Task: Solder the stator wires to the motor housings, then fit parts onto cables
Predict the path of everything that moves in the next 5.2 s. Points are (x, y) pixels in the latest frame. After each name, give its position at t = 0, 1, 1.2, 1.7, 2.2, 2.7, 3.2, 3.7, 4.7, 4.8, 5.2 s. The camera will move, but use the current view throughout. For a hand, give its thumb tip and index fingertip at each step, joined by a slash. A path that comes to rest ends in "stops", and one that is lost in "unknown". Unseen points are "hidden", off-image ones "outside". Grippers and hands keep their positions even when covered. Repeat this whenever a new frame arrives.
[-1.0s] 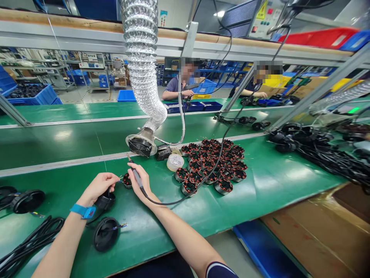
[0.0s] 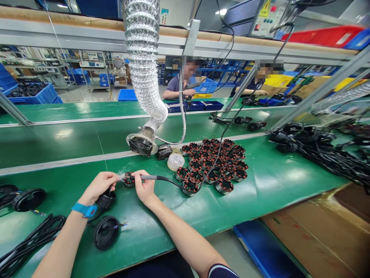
soldering iron: (142, 178) (144, 175) (143, 176) (132, 177) (125, 180) (129, 181) (130, 182) (134, 179) (137, 176) (137, 176) (147, 174)
right hand: (137, 174)/(131, 176) (139, 171)/(133, 173) (138, 171)/(132, 172) (127, 176)/(122, 168) (122, 180)/(115, 170) (125, 180)/(119, 171) (126, 179)/(120, 171) (127, 181)/(125, 170) (133, 177)/(131, 167) (132, 177)/(131, 167) (142, 170)/(136, 171)

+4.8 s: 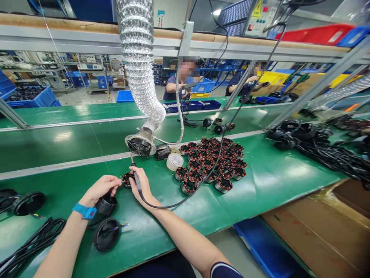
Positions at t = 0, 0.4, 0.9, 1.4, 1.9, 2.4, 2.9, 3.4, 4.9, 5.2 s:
soldering iron: (136, 177) (146, 174) (143, 179) (144, 178) (144, 176) (133, 179) stops
left hand: (125, 180)/(120, 187) (124, 180)/(120, 186) (123, 180)/(119, 187) (123, 180)/(118, 188) (124, 180)/(119, 186) (123, 179)/(118, 186) (120, 186)/(118, 189) (123, 183)/(118, 188) (123, 180)/(116, 185) (121, 180)/(116, 185)
right hand: (132, 179)/(130, 168) (140, 171)/(135, 172) (138, 177)/(132, 180) (139, 174)/(133, 178) (138, 172)/(133, 171) (124, 186)/(126, 167) stops

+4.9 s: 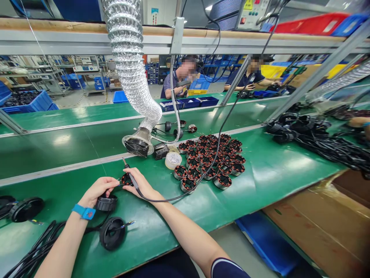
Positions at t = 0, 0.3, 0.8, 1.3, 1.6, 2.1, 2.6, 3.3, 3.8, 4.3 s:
right hand: (123, 188)/(123, 171) (123, 188)/(123, 171) (123, 188)/(123, 170) (123, 188)/(123, 171) (124, 188)/(123, 170) (125, 186)/(124, 169) (123, 189)/(122, 172) (125, 183)/(120, 175) stops

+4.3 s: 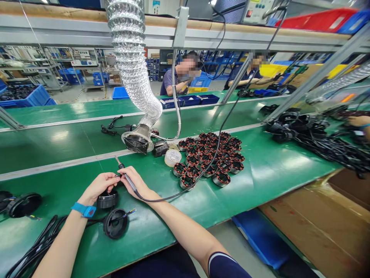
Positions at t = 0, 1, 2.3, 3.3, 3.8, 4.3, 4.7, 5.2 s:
soldering iron: (128, 178) (130, 178) (183, 193) (183, 194) (147, 193) (135, 183) (133, 180) (134, 179)
copper-wound stator: (123, 178) (125, 177) (105, 162) stops
copper-wound stator: (187, 181) (187, 181) (187, 181) (187, 181) (127, 202) (123, 195) (124, 188) (126, 183)
black motor housing with wires: (108, 199) (108, 200) (86, 183) stops
thin solder wire: (97, 154) (96, 154) (42, 160) (25, 176) (71, 160) (84, 152) (85, 148) (89, 149)
left hand: (122, 179)/(117, 184) (122, 179)/(119, 180) (75, 159)/(82, 164) (41, 217)/(47, 208) (98, 179)/(101, 180) (121, 183)/(114, 188) (120, 176)/(118, 183) (117, 173)/(115, 180)
right hand: (123, 179)/(118, 172) (124, 181)/(120, 172) (180, 189)/(175, 179) (177, 191)/(178, 181) (144, 194)/(138, 184) (127, 192)/(125, 175) (126, 191)/(124, 174) (124, 191)/(124, 174)

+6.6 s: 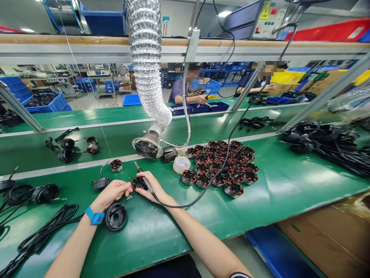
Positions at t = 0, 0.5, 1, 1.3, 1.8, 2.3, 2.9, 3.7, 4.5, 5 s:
soldering iron: (146, 181) (148, 180) (145, 182) (142, 182) (139, 179) (135, 184) (139, 185) (151, 181) stops
black motor housing with wires: (116, 217) (115, 221) (117, 205) stops
thin solder wire: (110, 154) (121, 151) (109, 153) (108, 152) (111, 154) (116, 150) (115, 151) (111, 154) stops
left hand: (133, 183)/(132, 192) (129, 206)/(131, 211) (128, 189)/(125, 193) (128, 190)/(129, 187) (128, 188)/(124, 189) (131, 193)/(130, 192) (133, 187)/(130, 192) (128, 182)/(126, 186) stops
right hand: (137, 190)/(137, 175) (138, 188)/(139, 175) (137, 195)/(137, 178) (130, 187)/(132, 174) (124, 185)/(129, 173) (124, 186)/(124, 178) (132, 185)/(129, 177) (143, 177)/(139, 181) stops

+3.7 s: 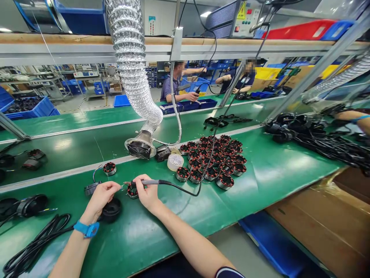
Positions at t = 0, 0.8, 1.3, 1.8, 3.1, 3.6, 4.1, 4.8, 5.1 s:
soldering iron: (145, 182) (144, 181) (146, 181) (138, 185) (131, 185) (133, 183) (135, 184) (145, 185) (144, 185)
right hand: (137, 179)/(133, 183) (137, 178)/(133, 181) (138, 177)/(134, 181) (131, 181)/(126, 179) (126, 190)/(122, 179) (127, 188)/(124, 176) (128, 188)/(125, 177) (138, 183)/(134, 187) (137, 182)/(134, 187)

